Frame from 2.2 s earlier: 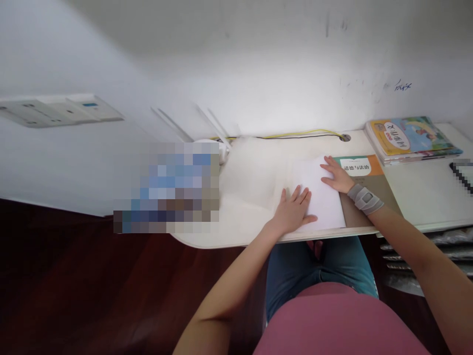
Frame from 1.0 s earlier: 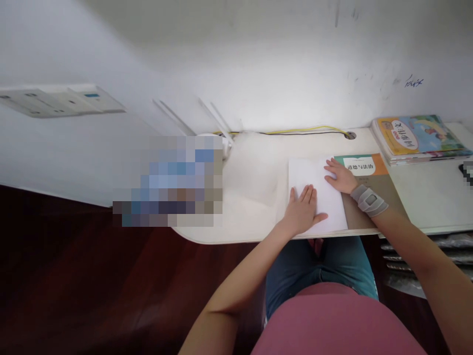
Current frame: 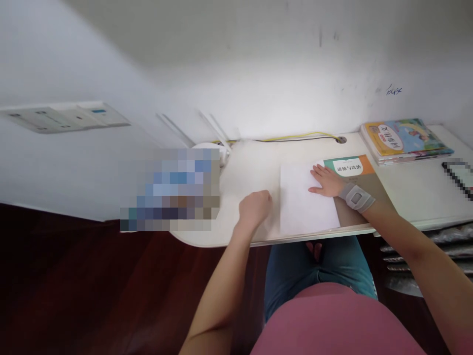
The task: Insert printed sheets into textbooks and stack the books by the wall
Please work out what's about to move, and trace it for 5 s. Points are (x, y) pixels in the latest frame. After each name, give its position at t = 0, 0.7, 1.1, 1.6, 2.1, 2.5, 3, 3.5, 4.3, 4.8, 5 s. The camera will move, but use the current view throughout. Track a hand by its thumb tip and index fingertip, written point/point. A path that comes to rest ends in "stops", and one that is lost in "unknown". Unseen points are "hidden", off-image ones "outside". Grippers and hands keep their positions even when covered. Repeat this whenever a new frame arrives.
green illustrated textbook in clear jacket: (334, 194) (359, 189) (354, 188) (332, 188) (330, 189) (326, 189) (323, 188) (323, 189) (321, 189) stops
left hand: (266, 200)/(268, 205) (385, 180)/(384, 181) (349, 178)/(340, 163) (307, 175)/(297, 178) (304, 160)/(305, 162) (296, 165)/(293, 152) (320, 179)/(317, 167) (319, 174)/(316, 164) (291, 168)/(288, 160) stops
right hand: (309, 190)/(309, 172) (388, 175)/(385, 175) (384, 192)/(387, 175) (363, 174)/(367, 170) (366, 168)/(363, 160) (353, 163)/(348, 157) (317, 175)/(317, 166) (323, 174)/(324, 165) (335, 171)/(336, 166) (330, 162)/(330, 159) (339, 159)/(338, 158)

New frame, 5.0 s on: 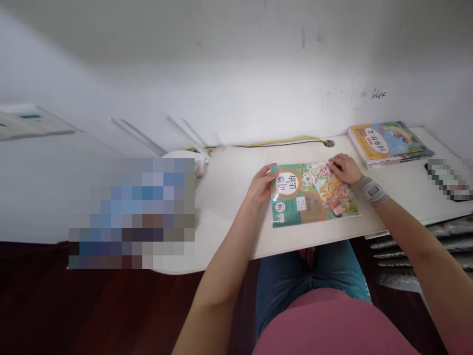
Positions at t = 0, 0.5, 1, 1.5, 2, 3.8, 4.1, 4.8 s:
green illustrated textbook in clear jacket: (312, 193) (312, 194) (314, 197) (313, 197) (313, 198) hidden hidden (388, 142)
left hand: (280, 176)/(276, 167) (277, 172)/(270, 180) (291, 175)/(292, 163) (303, 182)/(300, 172) (289, 169)/(283, 176) unknown
right hand: (328, 165)/(328, 164) (337, 161)/(342, 168) (333, 168)/(335, 162) (325, 178)/(324, 168) (327, 178)/(326, 168) (408, 182)/(403, 178) (433, 186)/(443, 182) (331, 194)/(328, 182)

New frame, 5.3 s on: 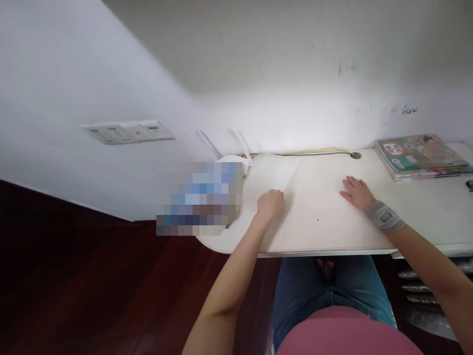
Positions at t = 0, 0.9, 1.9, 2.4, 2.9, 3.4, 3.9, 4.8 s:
blue physics textbook: (203, 197) (203, 197) (204, 196) (198, 199) (258, 167) (304, 196) (303, 201) (308, 199)
clear plastic book cover: (270, 189) (317, 198) (321, 199) stops
left hand: (281, 194)/(279, 199) (276, 210)/(277, 203) (238, 191)/(228, 183) (222, 196)/(223, 195) (236, 175)/(233, 154) (287, 196)/(284, 185) (280, 204)/(281, 196) (291, 206)/(286, 195)
right hand: (343, 191)/(343, 181) (356, 226)/(342, 212) (378, 208)/(378, 193) (387, 199)/(385, 186) (371, 215)/(366, 198) stops

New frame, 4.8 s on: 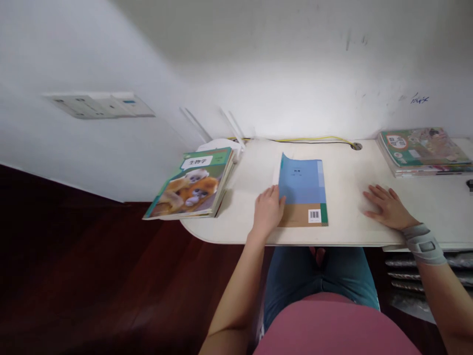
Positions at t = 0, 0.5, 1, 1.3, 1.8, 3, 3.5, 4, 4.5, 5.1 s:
blue physics textbook: (302, 192) (318, 192) (320, 193) (319, 194) (319, 194) (325, 196) (325, 198) (328, 198) stops
left hand: (284, 199)/(280, 186) (351, 214)/(350, 193) (356, 215)/(351, 197) (356, 214)/(351, 196) (362, 215)/(357, 197) (366, 219)/(364, 202) (359, 224)/(355, 196) (366, 224)/(361, 193) (371, 223)/(365, 192) (360, 220)/(358, 192)
right hand: (366, 212)/(363, 194) (364, 211)/(363, 192) (368, 210)/(367, 197) stops

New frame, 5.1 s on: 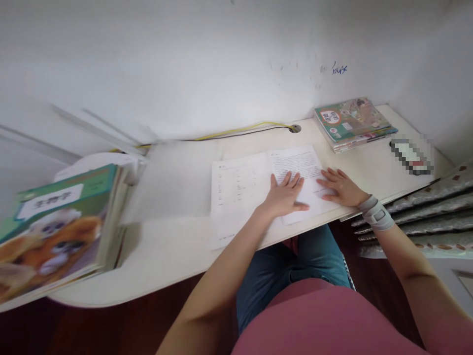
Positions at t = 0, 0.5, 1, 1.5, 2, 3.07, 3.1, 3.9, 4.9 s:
blue physics textbook: (271, 195) (275, 193) (274, 194) (278, 192) (285, 189) (287, 187) (287, 187) (285, 189) (293, 187)
clear plastic book cover: (269, 193) (272, 192) (272, 192) (275, 191) (277, 189) (281, 188) (281, 188) (277, 191) (284, 190)
left hand: (309, 207)/(305, 179) (312, 205)/(308, 178) (313, 207)/(309, 179) (318, 204)/(314, 177) (321, 203)/(317, 173) (294, 186)/(285, 168) (280, 186)/(273, 171) (222, 200)/(228, 194) (264, 195)/(250, 177)
right hand: (323, 197)/(317, 181) (324, 197)/(317, 181) (321, 196)/(313, 181) (320, 197)/(313, 176) (320, 197)/(315, 173) (323, 190)/(319, 170) (321, 190)/(316, 170) (258, 243)/(255, 215) (337, 181)/(336, 169)

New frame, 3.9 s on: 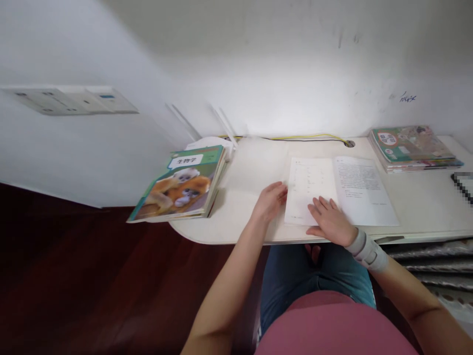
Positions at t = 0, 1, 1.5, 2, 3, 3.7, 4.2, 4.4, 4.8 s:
blue physics textbook: (338, 191) (343, 192) (346, 193) (354, 195) (352, 194) (348, 195) stops
left hand: (289, 187)/(290, 184) (321, 191)/(311, 175) (315, 209)/(307, 196) (313, 212)/(310, 198) (306, 210)/(305, 200) (319, 219)/(320, 207) (308, 219)/(308, 208) (288, 220)/(291, 209) (288, 222)/(293, 208)
right hand: (306, 232)/(306, 207) (385, 197)/(385, 186) (387, 197)/(390, 184) (326, 205)/(324, 192) (319, 202)/(320, 190) (319, 199)/(316, 191) (317, 194)/(312, 189) (321, 226)/(317, 219) (318, 239)/(311, 218)

